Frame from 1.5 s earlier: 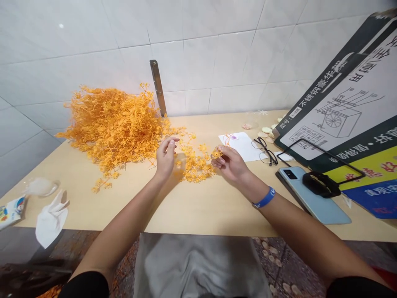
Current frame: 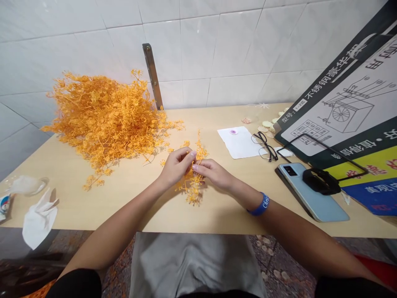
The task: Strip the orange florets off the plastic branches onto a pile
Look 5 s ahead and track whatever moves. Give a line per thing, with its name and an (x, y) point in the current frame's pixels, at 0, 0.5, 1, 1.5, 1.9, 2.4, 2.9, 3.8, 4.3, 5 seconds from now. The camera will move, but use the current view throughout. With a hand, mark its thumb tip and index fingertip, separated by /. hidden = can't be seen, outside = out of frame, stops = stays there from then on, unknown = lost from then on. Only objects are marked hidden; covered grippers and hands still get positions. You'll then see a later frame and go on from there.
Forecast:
orange plastic branch: (193, 178) (191, 174) (193, 178) (194, 194) (208, 181) (202, 182) (201, 192) (209, 159) (191, 166) (220, 152)
left hand: (199, 152)/(192, 164) (193, 145)/(182, 161) (199, 151)/(186, 167) (168, 131)/(158, 149) (179, 149)/(182, 153) (198, 157)/(200, 155) (165, 134)/(161, 147) (193, 153)/(199, 153) (166, 131)/(168, 145) (181, 144)/(189, 148)
right hand: (189, 167)/(198, 177) (191, 166)/(203, 176) (191, 171)/(201, 181) (197, 177)/(212, 185) (207, 154)/(216, 174) (198, 159)/(207, 178) (195, 171)/(208, 185) (209, 148)/(207, 161) (193, 168)/(205, 180) (214, 144)/(210, 152)

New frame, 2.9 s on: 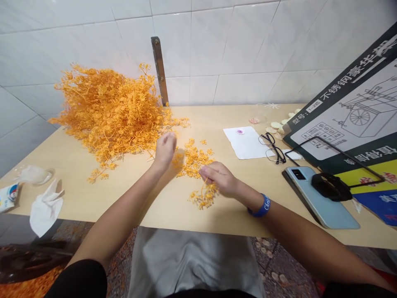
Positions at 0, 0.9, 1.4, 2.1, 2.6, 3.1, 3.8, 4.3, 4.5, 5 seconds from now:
orange plastic branch: (205, 190) (215, 158) (196, 164) (226, 151) (229, 152) (217, 169) (203, 172) (204, 179) (202, 180) (206, 174)
left hand: (171, 130)/(166, 143) (200, 151)/(204, 151) (172, 127)/(173, 141) (187, 141)/(194, 146) (200, 147)/(200, 148) (189, 147)/(189, 142) (200, 149)/(198, 161) (206, 149)/(194, 165) (208, 147)/(195, 164) (190, 133)/(179, 152)
right hand: (201, 169)/(212, 184) (216, 147)/(213, 159) (199, 166)/(210, 178) (222, 142)/(217, 151) (209, 151)/(202, 152) (192, 171)/(185, 165) (194, 165)/(201, 167) (195, 172)/(206, 181) (199, 173)/(209, 181) (204, 167)/(214, 173)

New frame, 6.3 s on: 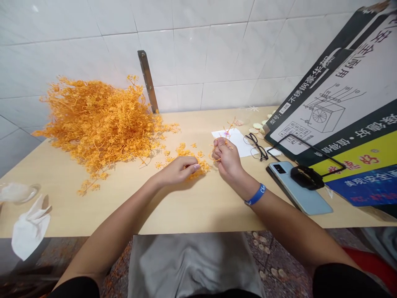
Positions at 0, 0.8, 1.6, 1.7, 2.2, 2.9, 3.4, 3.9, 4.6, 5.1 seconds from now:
small pile of loose orange florets: (189, 162) (189, 162) (189, 162) (189, 162) (189, 162) (189, 162) (189, 162) (192, 168) (200, 166) (197, 163)
left hand: (201, 165)/(188, 173) (193, 156)/(195, 148) (84, 292)/(81, 295) unknown
right hand: (218, 134)/(217, 146) (214, 143)/(203, 143) unknown

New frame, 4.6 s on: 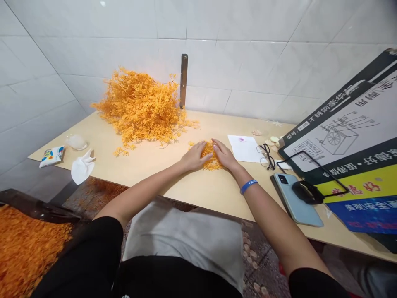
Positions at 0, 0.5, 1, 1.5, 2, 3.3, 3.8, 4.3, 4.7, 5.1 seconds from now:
orange plastic branch: hidden hidden hidden hidden (188, 107) (207, 118) (297, 65) (326, 77) (327, 79) (278, 68)
left hand: (211, 154)/(206, 143) (198, 136)/(203, 136) (161, 125)/(166, 120) (165, 131)/(165, 125) (162, 130)/(164, 124) (171, 126)/(168, 123) (167, 121)/(163, 116) (199, 119)/(199, 119) (238, 131)/(232, 140) (217, 79)/(220, 89)
right hand: (211, 146)/(208, 139) (214, 144)/(213, 138) (216, 147)/(213, 143) (168, 132)/(169, 129) (195, 106)/(188, 107) (219, 99)/(215, 110) (337, 18)/(308, 29) (359, 41)/(345, 39) (370, 39)/(339, 42) unknown

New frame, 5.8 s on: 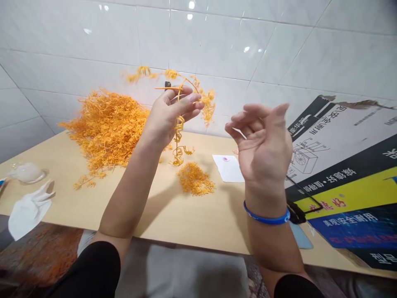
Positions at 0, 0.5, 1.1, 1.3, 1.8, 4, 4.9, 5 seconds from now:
orange plastic branch: (186, 91) (198, 84) (178, 80) (142, 85) (150, 80) (130, 62) (172, 83) (169, 70)
left hand: (195, 95)/(190, 92) (207, 105)/(211, 106) (181, 87)/(185, 93) (146, 86)/(150, 93) (161, 76)/(167, 88) (155, 65)/(170, 83) (198, 84)/(215, 87) (206, 92)/(217, 85)
right hand: (278, 105)/(243, 109) (211, 124)/(215, 126) (204, 133)/(203, 148) (205, 166)/(210, 188) (199, 162)/(188, 165) (199, 172)/(193, 174) (205, 164)/(198, 160) (205, 170)/(194, 160)

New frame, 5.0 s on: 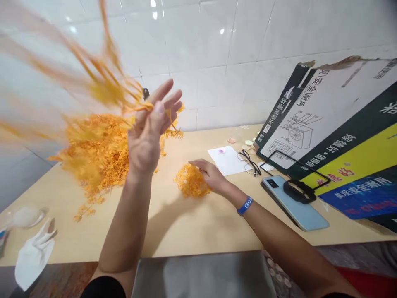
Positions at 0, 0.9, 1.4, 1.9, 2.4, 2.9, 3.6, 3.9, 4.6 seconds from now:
orange plastic branch: (115, 91) (171, 112) (139, 120) (115, 198) (64, 289) (171, 186) (165, 237) (168, 238) (175, 226)
small pile of loose orange florets: (192, 180) (192, 180) (191, 182) (180, 168) (193, 166) (190, 168) stops
large heap of orange plastic branches: (99, 153) (99, 153) (99, 153) (99, 153) (99, 153) (99, 153) (108, 147) stops
left hand: (164, 102)/(176, 91) (181, 112)/(192, 116) (156, 137)/(161, 136) (122, 180)/(131, 173) (64, 237)/(84, 216) (163, 161)/(178, 166) (128, 167)/(123, 157) (122, 165)/(118, 158) (169, 165)/(173, 166)
right hand: (201, 171)/(188, 164) (204, 153)/(202, 153) (191, 184)/(185, 166) (180, 179)/(178, 158) (170, 170)/(163, 161) (161, 191)/(164, 184) (178, 202)/(168, 203) (181, 199)/(169, 193) (181, 184)/(174, 172)

